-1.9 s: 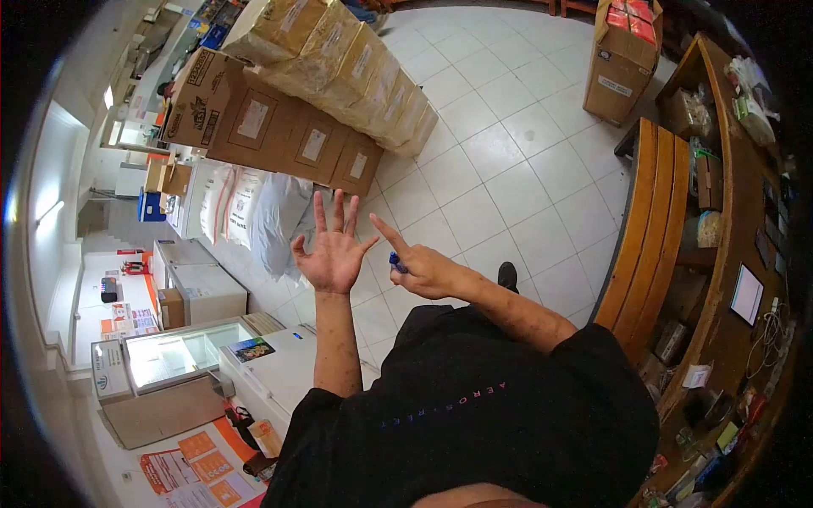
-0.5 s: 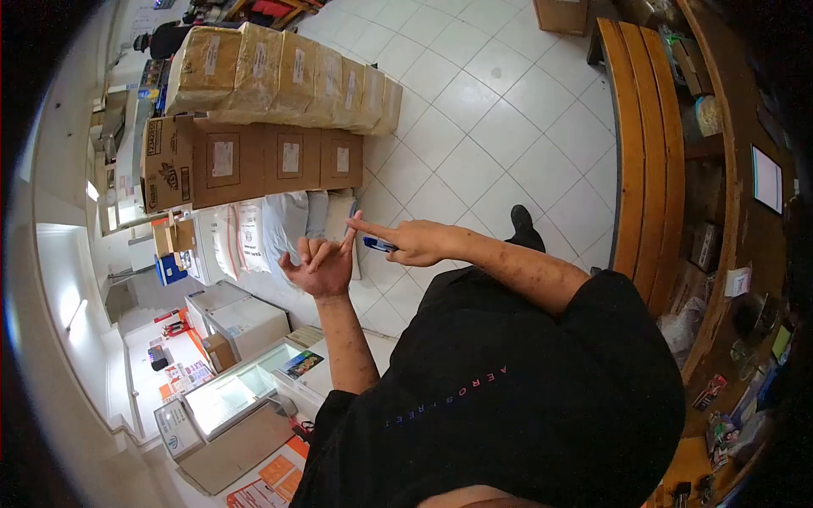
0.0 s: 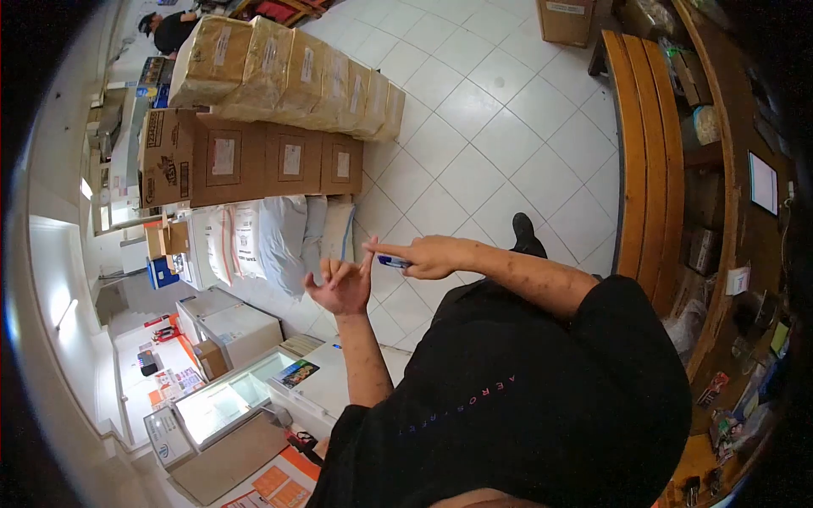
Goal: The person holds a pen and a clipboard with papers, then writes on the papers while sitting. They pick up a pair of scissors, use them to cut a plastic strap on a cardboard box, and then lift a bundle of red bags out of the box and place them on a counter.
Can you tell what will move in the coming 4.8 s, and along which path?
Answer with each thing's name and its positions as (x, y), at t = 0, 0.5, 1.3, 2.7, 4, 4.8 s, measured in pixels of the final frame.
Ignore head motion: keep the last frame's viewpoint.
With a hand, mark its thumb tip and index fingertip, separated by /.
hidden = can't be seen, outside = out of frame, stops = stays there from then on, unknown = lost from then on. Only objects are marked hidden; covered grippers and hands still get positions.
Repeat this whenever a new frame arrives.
blue ballpoint pen: (394, 262) (352, 355) hidden (197, 258) (217, 276) (259, 332)
blue clipboard with printed papers: hidden hidden (193, 264) (193, 264) (210, 282) (242, 315)
left hand: (307, 273)/(325, 279) (324, 388)/(326, 377) (281, 400)/(281, 392) (194, 263)/(193, 263) (211, 287)/(216, 282) (238, 312)/(244, 306)
right hand: (408, 273)/(370, 243) (361, 360)/(346, 357) (275, 313)/(281, 314) (196, 262)/(199, 262) (215, 283)/(219, 279) (255, 328)/(259, 326)

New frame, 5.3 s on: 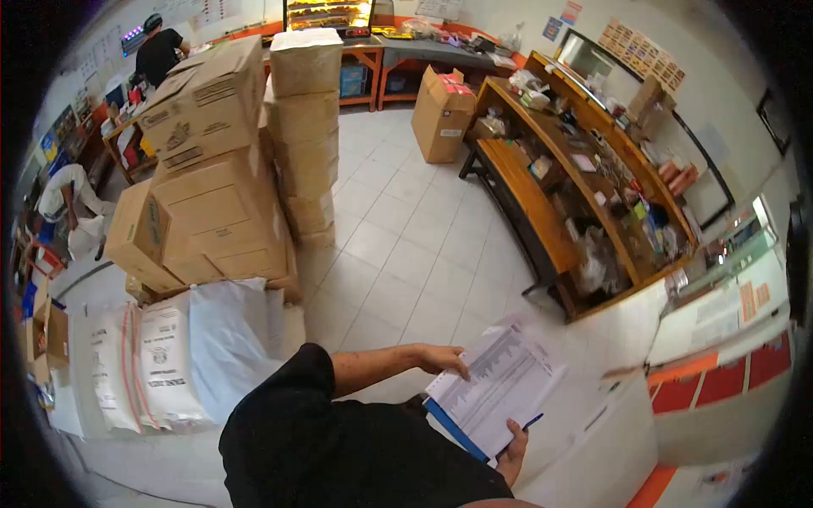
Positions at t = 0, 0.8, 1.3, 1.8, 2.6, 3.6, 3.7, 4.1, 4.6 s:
blue ballpoint pen: (528, 424) (553, 179) (485, 105) (476, 163) (454, 140) (476, 98) (477, 97) (482, 97) (476, 115)
blue clipboard with printed papers: (495, 389) (464, 112) (453, 113) (447, 91) (473, 103) (477, 114) (479, 112) (483, 109) (476, 128)
left hand: (469, 380)/(479, 374) (456, 133)/(452, 137) (465, 134)/(455, 137) (453, 108)/(444, 109) (474, 116)/(465, 118) (488, 122)/(478, 125) (489, 120)/(478, 123) (496, 122)/(484, 127) (488, 141)/(480, 143)
right hand: (510, 423)/(515, 410) (551, 171)/(543, 173) (478, 104)/(475, 107) (479, 166)/(473, 165) (449, 142)/(445, 147) (475, 104)/(467, 107) (477, 103)/(468, 106) (480, 102)/(476, 106) (477, 121)/(472, 125)

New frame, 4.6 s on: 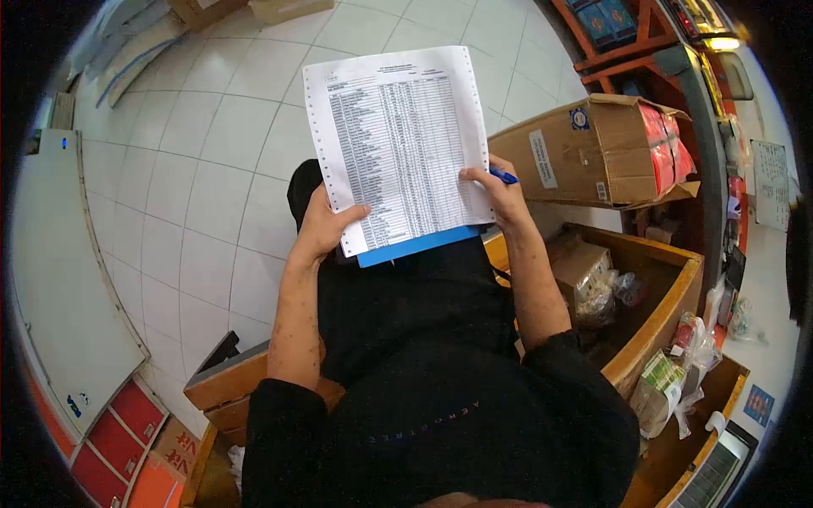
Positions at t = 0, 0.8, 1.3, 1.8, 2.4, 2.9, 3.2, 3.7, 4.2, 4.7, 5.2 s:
blue ballpoint pen: (500, 174) (485, 183) (495, 181) (490, 177) (478, 236) (470, 236) (469, 236) (477, 248) (474, 243) stops
blue clipboard with printed papers: (400, 152) (391, 168) (393, 170) (393, 170) (396, 170) (394, 172) (393, 175) (398, 165) (393, 165) stops
right hand: (466, 174)/(461, 165) (458, 157)/(462, 179) (465, 166)/(470, 189) (459, 172)/(464, 189) (457, 211)/(459, 205) (449, 217)/(453, 207) stops

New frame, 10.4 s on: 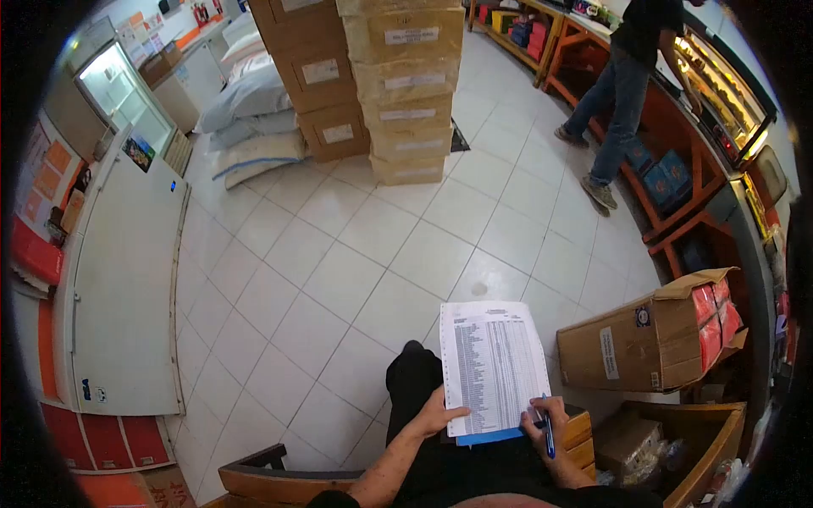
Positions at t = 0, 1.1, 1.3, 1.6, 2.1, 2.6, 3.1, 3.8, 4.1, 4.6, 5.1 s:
blue ballpoint pen: (547, 431) (548, 427) (548, 427) (547, 430) (550, 430) (568, 407) (571, 397) (571, 417) (545, 437) stops
right hand: (527, 415)/(537, 406) (526, 413)/(536, 403) (527, 414)/(536, 405) (526, 414)/(535, 405) (526, 413)/(537, 403) (545, 386)/(549, 390) (546, 386)/(550, 399) (555, 393)/(552, 394) (532, 415)/(536, 409) stops

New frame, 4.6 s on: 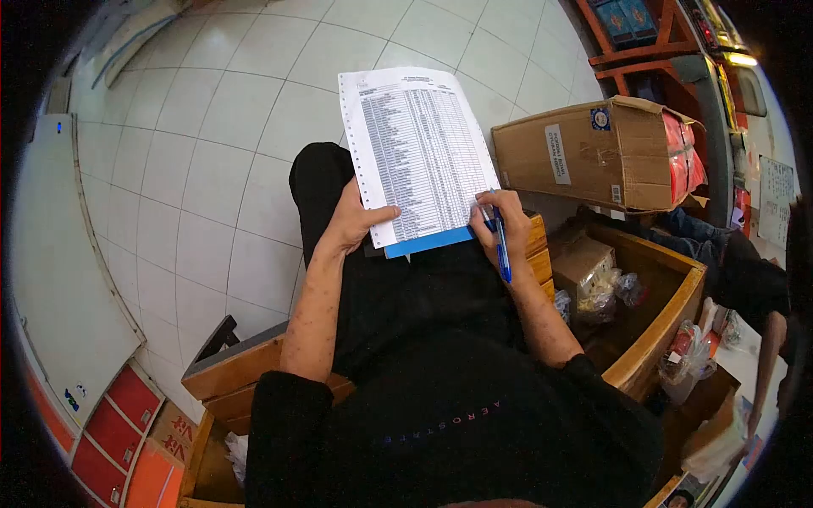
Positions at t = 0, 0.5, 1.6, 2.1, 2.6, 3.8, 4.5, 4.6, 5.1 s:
blue ballpoint pen: (500, 241) (501, 242) (502, 242) (503, 243) (501, 244) (498, 242) (499, 242) (499, 241) (526, 126)
left hand: (402, 212)/(394, 175) (400, 213)/(394, 177) (401, 218)/(391, 181) (401, 214)/(396, 175) (402, 216)/(396, 174) (380, 158)/(382, 149) (382, 149)/(384, 146) stops
right hand: (477, 209)/(484, 202) (479, 210)/(486, 202) (479, 216)/(491, 203) (481, 211)/(490, 203) (481, 211)/(490, 203) (476, 210)/(485, 202) (476, 209)/(484, 203) (477, 208)/(485, 203) (482, 100)/(490, 110)

